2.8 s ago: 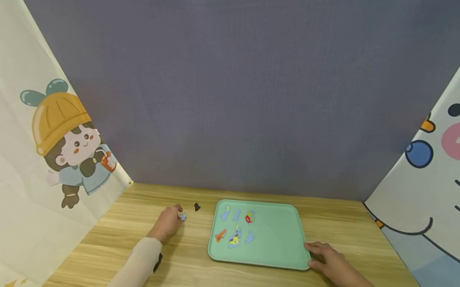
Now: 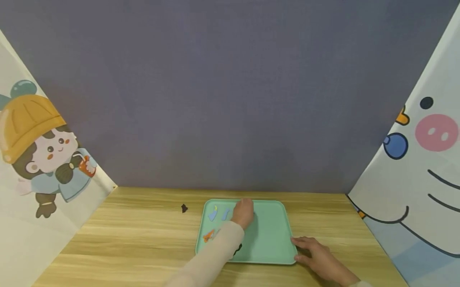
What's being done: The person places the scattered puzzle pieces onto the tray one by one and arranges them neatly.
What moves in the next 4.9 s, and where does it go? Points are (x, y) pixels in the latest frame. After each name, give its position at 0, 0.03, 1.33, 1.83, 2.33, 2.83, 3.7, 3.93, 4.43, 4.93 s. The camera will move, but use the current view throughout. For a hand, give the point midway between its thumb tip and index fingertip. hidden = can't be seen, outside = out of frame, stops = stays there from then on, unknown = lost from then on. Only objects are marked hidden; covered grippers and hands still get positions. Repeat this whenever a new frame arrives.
orange puzzle piece with black back: (184, 208) (184, 208) (184, 208) (184, 208) (185, 208) (185, 210) (187, 214) (187, 213) (190, 215) (212, 218)
left hand: (252, 212) (252, 213) (204, 204) (184, 207) (183, 212) (182, 215) (187, 220) (188, 218) (189, 219) (212, 221)

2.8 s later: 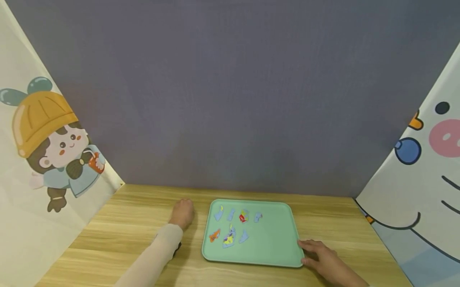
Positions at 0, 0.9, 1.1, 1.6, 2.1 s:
orange puzzle piece with black back: (192, 209) (194, 213) (194, 212) (197, 214) (219, 218)
left hand: (189, 214) (194, 219) (194, 217) (195, 218) (219, 221)

